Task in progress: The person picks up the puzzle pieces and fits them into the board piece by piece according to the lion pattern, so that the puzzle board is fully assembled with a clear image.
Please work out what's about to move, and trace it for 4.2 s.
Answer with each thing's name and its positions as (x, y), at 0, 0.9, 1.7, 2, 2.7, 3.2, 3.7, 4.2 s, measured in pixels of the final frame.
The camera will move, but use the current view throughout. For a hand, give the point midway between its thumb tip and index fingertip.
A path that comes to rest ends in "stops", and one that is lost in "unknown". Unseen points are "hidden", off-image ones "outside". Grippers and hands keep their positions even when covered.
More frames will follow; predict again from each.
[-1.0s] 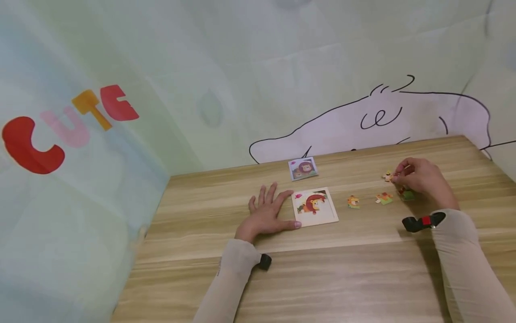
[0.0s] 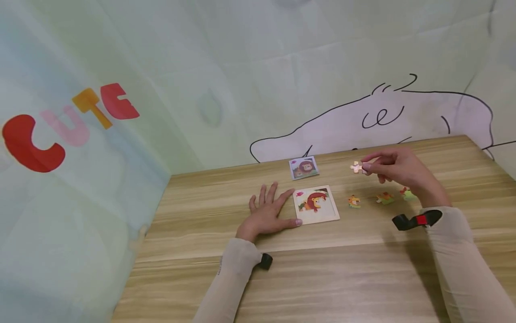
yellow lion face puzzle piece: (357, 167) (327, 189) (322, 201) stops
right hand: (351, 165) (321, 186) (315, 196) (314, 198) (313, 198) (330, 192) (343, 200) (341, 200)

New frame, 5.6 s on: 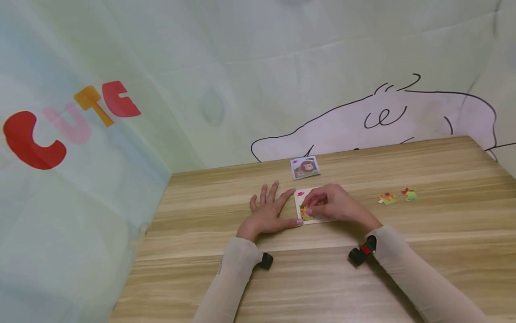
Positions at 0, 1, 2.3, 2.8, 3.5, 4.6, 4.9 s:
orange and green puzzle piece: (387, 198) (387, 198) (388, 197) (384, 197) (364, 192) (324, 202) (318, 208)
right hand: (296, 209) (299, 197) (375, 195) (374, 195) (355, 188) (316, 198) (311, 204)

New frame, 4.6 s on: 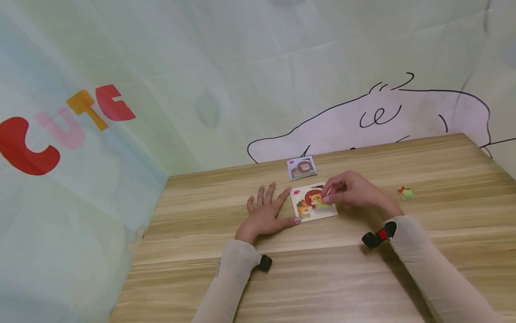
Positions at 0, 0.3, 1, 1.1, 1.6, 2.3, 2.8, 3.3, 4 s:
orange and green puzzle piece: (321, 202) (315, 208) stops
green and red puzzle piece: (406, 192) (406, 192) (406, 192) (406, 192) (406, 192) (406, 192) (406, 191) (404, 191) (378, 181)
right hand: (313, 199) (307, 204) (306, 207) (307, 208) (311, 201) (360, 183) (391, 188) (389, 190) (363, 175)

